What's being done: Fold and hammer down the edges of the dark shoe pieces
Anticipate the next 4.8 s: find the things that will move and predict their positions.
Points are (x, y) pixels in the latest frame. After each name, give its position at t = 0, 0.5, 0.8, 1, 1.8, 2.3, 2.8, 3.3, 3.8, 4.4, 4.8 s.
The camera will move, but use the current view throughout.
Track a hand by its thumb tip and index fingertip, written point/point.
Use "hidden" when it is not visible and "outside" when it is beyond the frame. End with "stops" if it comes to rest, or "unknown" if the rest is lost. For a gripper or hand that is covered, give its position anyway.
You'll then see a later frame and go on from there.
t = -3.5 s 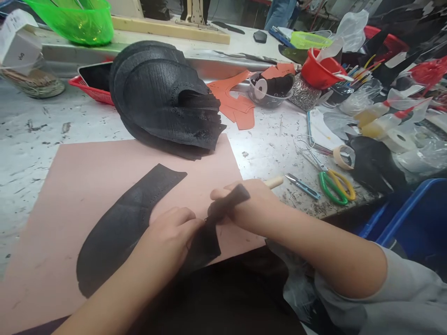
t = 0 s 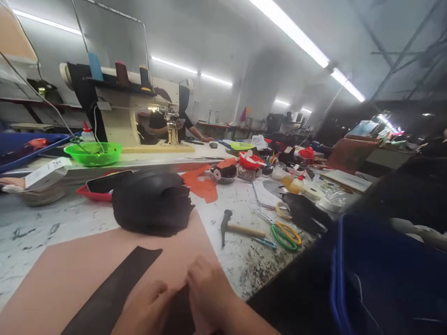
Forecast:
dark U-shaped leather shoe piece: (112, 293) outside outside outside outside outside outside outside (86, 333) outside outside
hammer with wooden handle: (239, 229) (242, 230) (231, 242) (216, 255) (214, 258) (209, 261) (205, 263) (198, 268) (193, 275) (181, 291) (176, 298)
left hand: (165, 295)/(179, 293) (171, 294)/(183, 294) (169, 300)/(183, 296) (168, 299)/(182, 298) (165, 306)/(180, 307) (168, 307)/(175, 321) (161, 312)/(166, 331) (151, 321)/(162, 332) (144, 326)/outside outside outside
right hand: (186, 280)/(189, 279) (236, 229)/(229, 218) (221, 249)/(208, 242) (206, 274)/(205, 278) (196, 268)/(198, 277) (191, 274)/(191, 282) (187, 281)/(189, 289) (181, 290)/(181, 299) (183, 298)/(180, 307) (171, 310)/(166, 319) (165, 315)/(162, 324)

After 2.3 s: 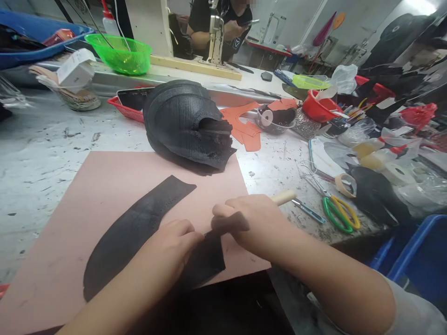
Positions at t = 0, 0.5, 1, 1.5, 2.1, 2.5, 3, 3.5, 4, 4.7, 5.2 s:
dark U-shaped leather shoe piece: (120, 248) (119, 243) (118, 240) (119, 237) (162, 288) (149, 293) (166, 294) (161, 294) (172, 294) (160, 305) (153, 308)
hammer with wooden handle: (248, 214) (243, 215) (234, 218) (227, 223) (213, 236) (206, 239) (216, 232) (212, 230) (209, 228) (198, 242) (190, 253)
left hand: (195, 239)/(201, 250) (188, 241)/(192, 255) (178, 245)/(188, 254) (172, 247)/(180, 259) (157, 256)/(174, 265) (151, 261)/(166, 268) (162, 251)/(159, 267) (153, 257)/(164, 261) (153, 268)/(161, 275) (149, 260)/(160, 270) (135, 268)/(150, 275)
right hand: (221, 218)/(220, 224) (216, 223)/(218, 231) (210, 230)/(208, 236) (211, 237)/(207, 244) (199, 244)/(194, 250) (192, 245)/(189, 252) (198, 234)/(198, 243) (202, 230)/(195, 239) (198, 233)/(191, 241) (190, 246)/(184, 254) (183, 252)/(176, 264)

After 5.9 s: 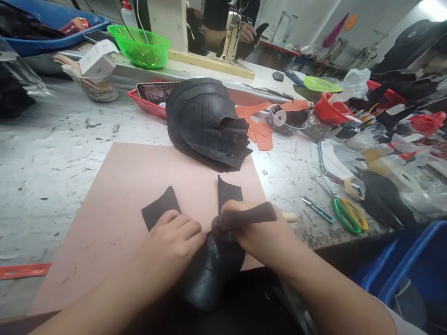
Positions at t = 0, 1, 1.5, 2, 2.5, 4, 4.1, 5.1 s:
dark U-shaped leather shoe piece: (208, 270) (223, 308) (206, 273) (208, 269) (207, 275) (191, 283) (196, 277) (228, 196)
hammer with wooden handle: (255, 217) (264, 250) (261, 233) (244, 222) (244, 223) (226, 241) (236, 236) (252, 219)
left hand: (197, 233)/(204, 242) (213, 243)/(215, 248) (173, 239)/(191, 229) (188, 248)/(194, 252) (181, 253)/(194, 257) (148, 263)/(168, 275) (152, 261)/(171, 272) (195, 243)/(203, 251)
right hand: (236, 218)/(232, 224) (248, 250)/(242, 255) (247, 243)/(242, 244) (229, 226)/(223, 232) (219, 227)/(213, 234) (209, 246)/(202, 256) (218, 241)/(210, 250) (235, 222)/(229, 227)

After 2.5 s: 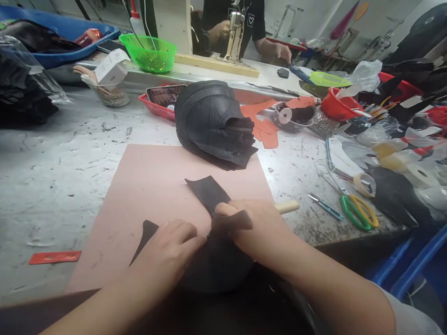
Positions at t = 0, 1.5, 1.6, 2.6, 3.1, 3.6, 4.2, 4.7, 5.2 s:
dark U-shaped leather shoe piece: (217, 262) (199, 270) (204, 265) (235, 191) (235, 193) (235, 195) (233, 197) (229, 201) (227, 203)
hammer with wooden handle: (250, 216) (232, 232) (242, 228) (259, 212) (253, 222) (249, 227) (231, 227) (223, 235) (214, 237)
left hand: (192, 242)/(204, 247) (163, 251)/(181, 262) (166, 250)/(184, 260) (204, 234)/(212, 242) (203, 235)/(208, 246) (191, 248)/(198, 254) (166, 254)/(183, 260) (154, 265)/(169, 271) (158, 261)/(169, 267)
right hand: (226, 219)/(222, 226) (218, 237)/(211, 245) (226, 232)/(218, 240) (242, 215)/(236, 220) (236, 219)/(233, 227) (231, 229)/(226, 233) (218, 234)/(214, 243) (206, 241)/(204, 249) (199, 241)/(200, 251)

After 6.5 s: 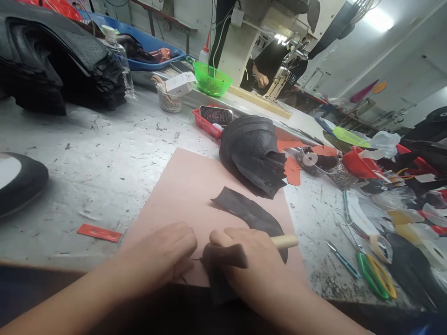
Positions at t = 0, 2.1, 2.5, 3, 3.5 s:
dark U-shaped leather shoe piece: (263, 222) (268, 243) stops
hammer with wooden handle: (246, 250) (340, 258) stops
small blue thread snips: (343, 260) hidden (207, 260) (201, 256) (197, 254)
right hand: (218, 251)/(218, 259) (317, 237)/(308, 232) (216, 269)/(215, 271) (211, 263)/(209, 269) (206, 263)/(204, 264)

